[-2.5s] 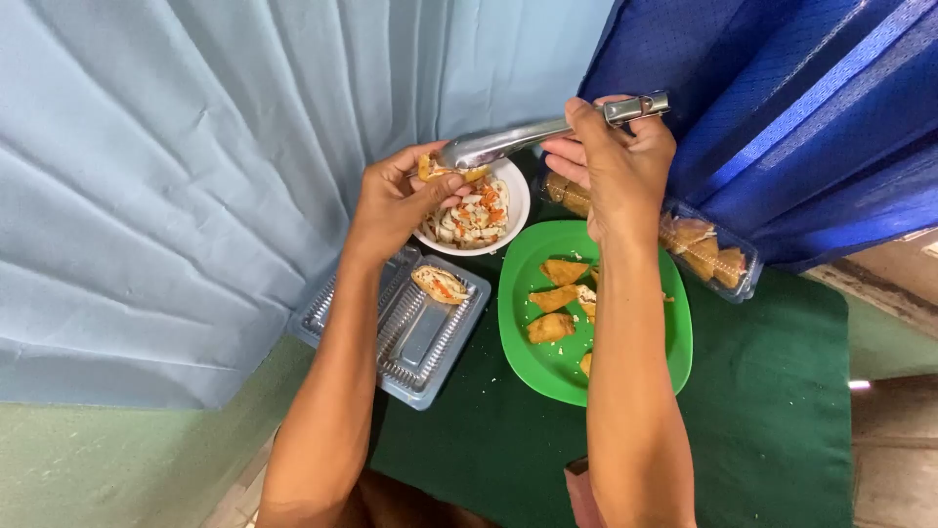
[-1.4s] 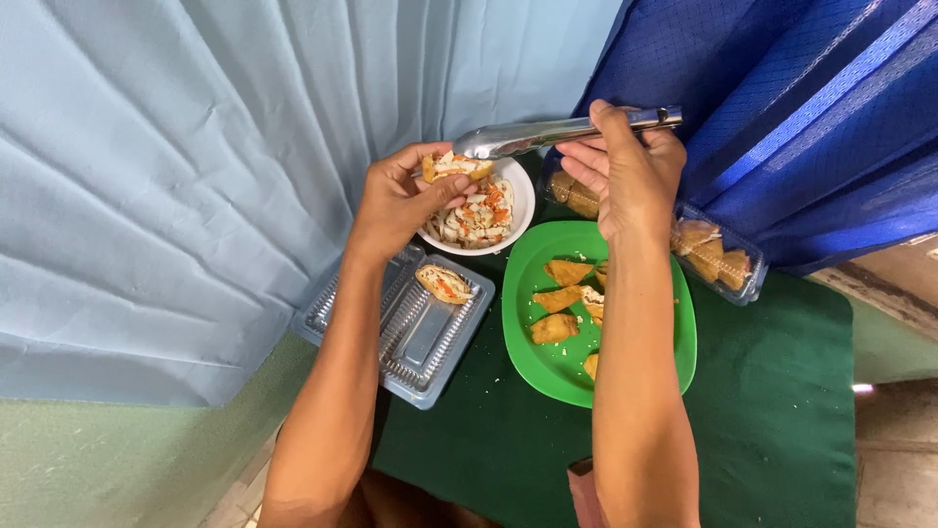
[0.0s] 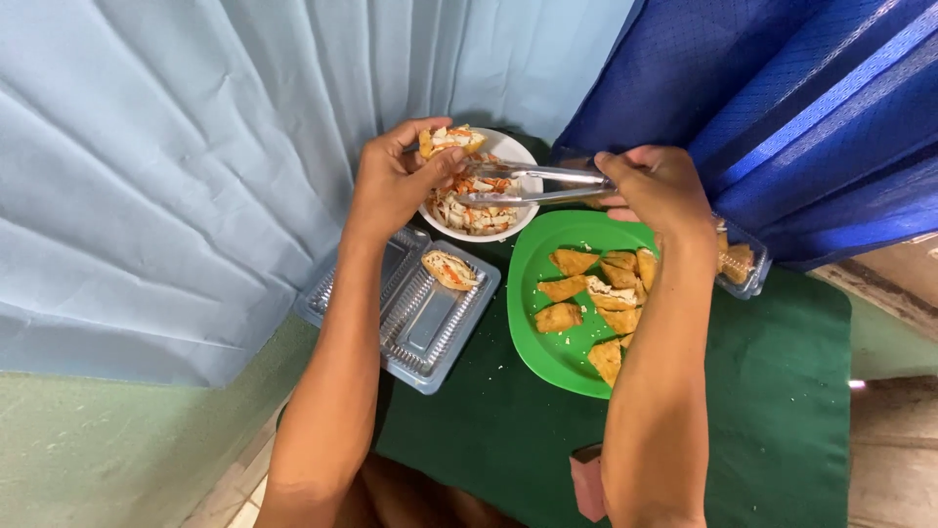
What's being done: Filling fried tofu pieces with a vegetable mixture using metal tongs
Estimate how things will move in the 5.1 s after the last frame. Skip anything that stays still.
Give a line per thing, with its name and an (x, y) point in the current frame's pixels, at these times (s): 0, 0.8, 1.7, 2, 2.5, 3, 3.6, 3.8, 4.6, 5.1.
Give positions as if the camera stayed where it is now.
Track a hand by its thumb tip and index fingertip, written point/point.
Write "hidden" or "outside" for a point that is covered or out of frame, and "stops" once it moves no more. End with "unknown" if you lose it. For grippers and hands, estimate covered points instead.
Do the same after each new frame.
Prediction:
metal tongs: (545, 183) (536, 205) stops
stuffed fried tofu piece: (450, 142) (455, 201) (464, 251) (469, 274) (483, 323) (487, 327) (496, 310) (487, 313) (454, 304) (451, 304)
left hand: (461, 153)/(447, 124) (464, 219)/(444, 170) (466, 269)/(454, 240) (473, 296)/(458, 251) (475, 340)/(474, 283) (442, 352)/(440, 326) (407, 332)/(406, 290) (470, 335)/(446, 292) (437, 304)/(433, 287) (443, 314)/(434, 280)
right hand: (597, 155)/(609, 168) (548, 152)/(541, 162) (558, 166)/(542, 157) (537, 291)/(516, 260) (500, 352)/(498, 325) (500, 344)/(501, 321) (503, 331)/(503, 303) (497, 333)/(499, 301) (494, 337)/(491, 310) (495, 335)/(491, 308)

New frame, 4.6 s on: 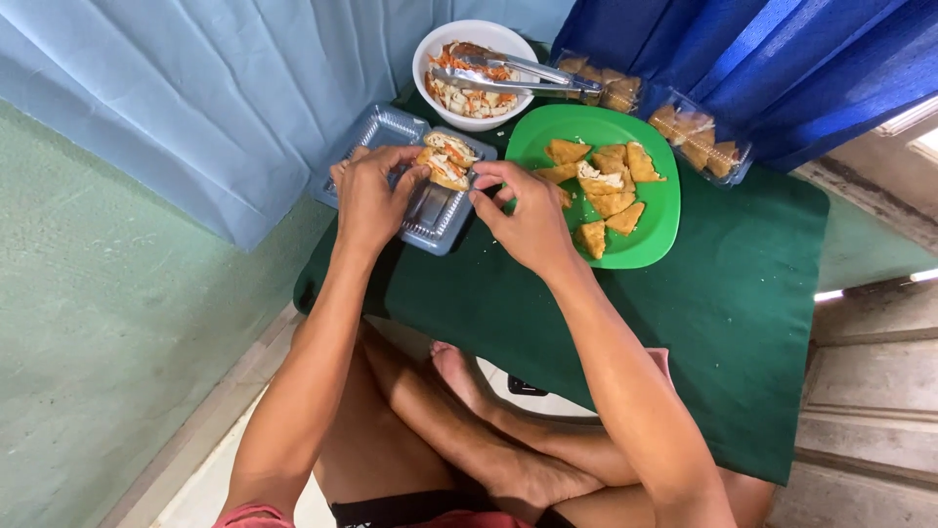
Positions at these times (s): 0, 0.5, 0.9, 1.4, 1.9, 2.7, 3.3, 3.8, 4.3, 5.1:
split fried tofu piece: (601, 179) (601, 179) (601, 179) (601, 179) (601, 179) (601, 179) (601, 179) (593, 181) (588, 160) (580, 171)
left hand: (427, 171)/(423, 155) (432, 181)/(424, 147) (410, 154)/(411, 150) (531, 126)/(511, 73) (558, 209)/(554, 153) (537, 156)/(548, 163) (534, 186)/(554, 164) (544, 173)/(565, 181) (582, 162)/(581, 151) (570, 193)/(581, 151)
right hand: (477, 196)/(475, 170) (479, 196)/(476, 169) (487, 190)/(480, 168) (544, 145)/(518, 105) (550, 148)/(534, 109) (578, 155)/(574, 160) (604, 182)/(594, 173) (594, 198)/(600, 189) (579, 181)/(587, 173) (593, 172)/(593, 149)

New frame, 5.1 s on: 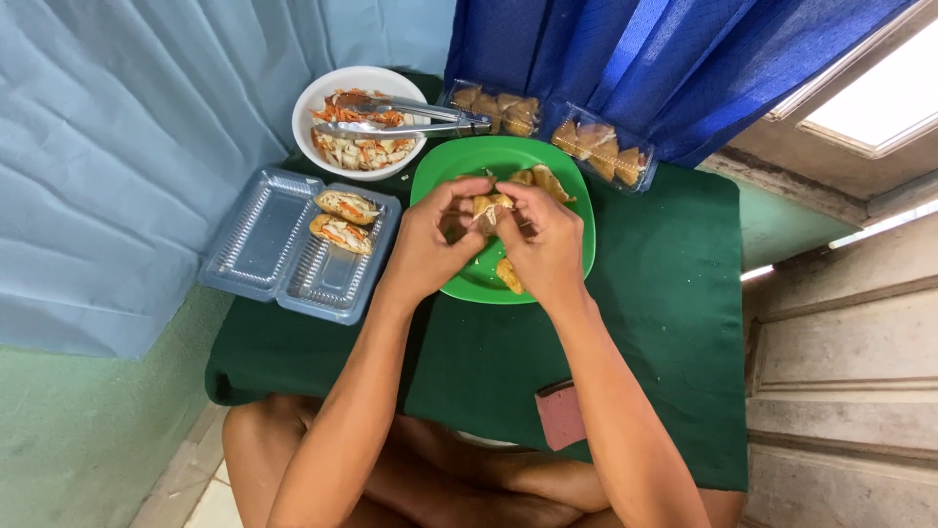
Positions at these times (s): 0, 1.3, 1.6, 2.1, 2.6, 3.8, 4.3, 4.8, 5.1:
left hand: (487, 234)/(488, 189) (485, 212)/(483, 182) (474, 205)/(479, 188) (477, 213)/(480, 179) (480, 217)/(483, 190) (476, 213)/(475, 202) (482, 220)/(484, 202) (484, 220)/(488, 199) (476, 214)/(482, 200)
right hand: (505, 209)/(499, 187) (502, 215)/(500, 200) (489, 218)/(491, 205) (487, 213)/(491, 203) (501, 210)/(504, 191) (503, 220)/(504, 185) (504, 208)/(501, 200) (502, 210)/(499, 198) (500, 212)/(502, 189)

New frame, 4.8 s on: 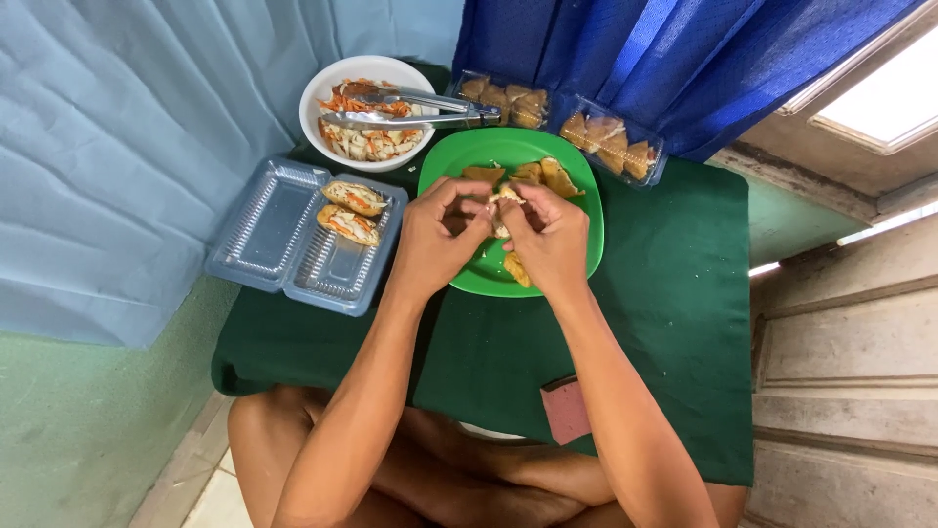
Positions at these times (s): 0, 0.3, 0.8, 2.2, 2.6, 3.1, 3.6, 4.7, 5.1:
metal tongs: (412, 110) (412, 110) (412, 110) (412, 110) (412, 110) (412, 110) (429, 113) (408, 91) (433, 56)
split fried tofu piece: (504, 199) (498, 203) (492, 200) (453, 212) (435, 227) (394, 179) (334, 72) (300, 80) (299, 81)
left hand: (487, 213)/(491, 192) (479, 207)/(485, 193) (480, 206)/(474, 187) (459, 246)/(442, 174) (438, 274)/(411, 182) (408, 218)/(380, 156) (354, 105)/(322, 47) (314, 99)/(292, 58) (314, 102)/(289, 61)
right hand: (505, 203)/(502, 191) (503, 205)/(505, 182) (504, 202)/(503, 189) (464, 219)/(464, 183) (439, 222)/(435, 198) (423, 164)/(420, 158) (457, 104)/(449, 109) (420, 97)/(421, 68) (407, 9)/outside

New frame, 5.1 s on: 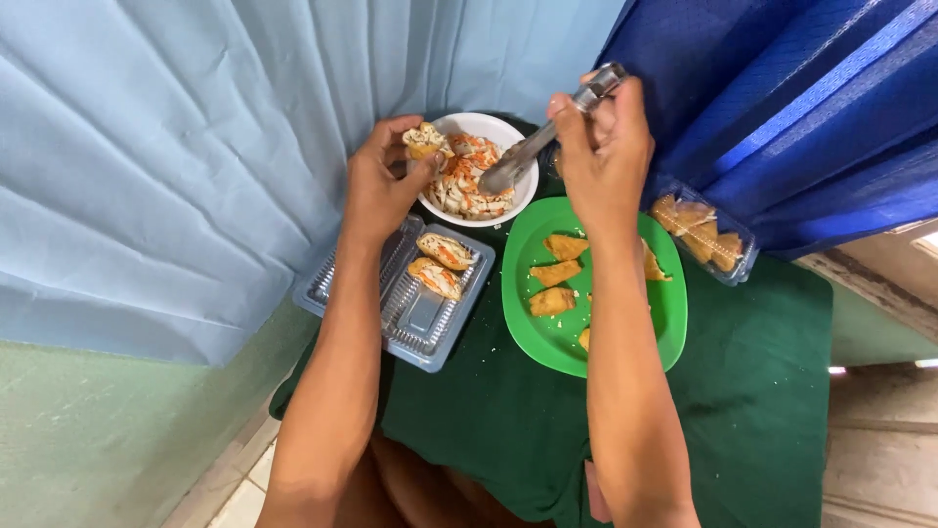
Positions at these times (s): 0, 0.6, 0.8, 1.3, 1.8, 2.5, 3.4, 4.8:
metal tongs: (551, 129) (509, 132) (527, 131) (528, 128) (520, 136) (557, 128) (508, 144) (546, 126)
right hand: (557, 106)/(581, 87) (494, 125)/(526, 95) (507, 130)/(533, 106) (513, 128)/(540, 102) (505, 135)/(529, 109) (542, 120)/(569, 105) (491, 144)/(510, 128) (530, 120)/(552, 110)

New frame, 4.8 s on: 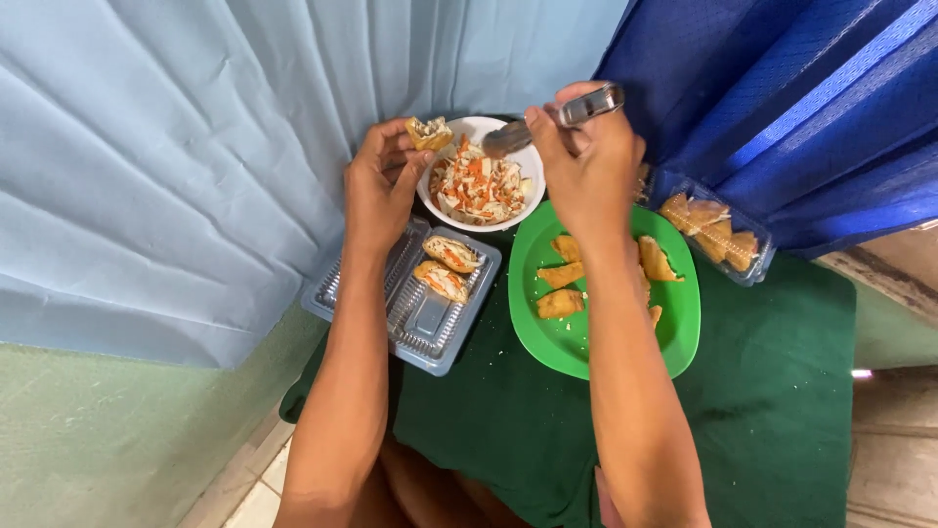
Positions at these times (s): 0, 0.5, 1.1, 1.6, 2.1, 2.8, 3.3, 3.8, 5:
metal tongs: (551, 122) (522, 122) (575, 101) (558, 112) (564, 113) (581, 113) (587, 113) (582, 114) (562, 106)
split fried tofu piece: (428, 133) (426, 138) (444, 140) (442, 148) (452, 153) (432, 134) stops
left hand: (428, 160)/(413, 125) (415, 160)/(410, 126) (439, 167)/(426, 136) (446, 171)/(440, 136) (451, 176)/(446, 137) (425, 161)/(418, 127) (424, 161)/(419, 124) (430, 161)/(419, 127) (435, 165)/(422, 126)
right hand: (535, 116)/(557, 105) (509, 121)/(531, 105) (576, 105)/(605, 72) (557, 122)/(586, 80) (563, 122)/(595, 85) (571, 109)/(602, 87) (583, 103)/(614, 91) (577, 110)/(607, 87) (575, 91)/(597, 84)

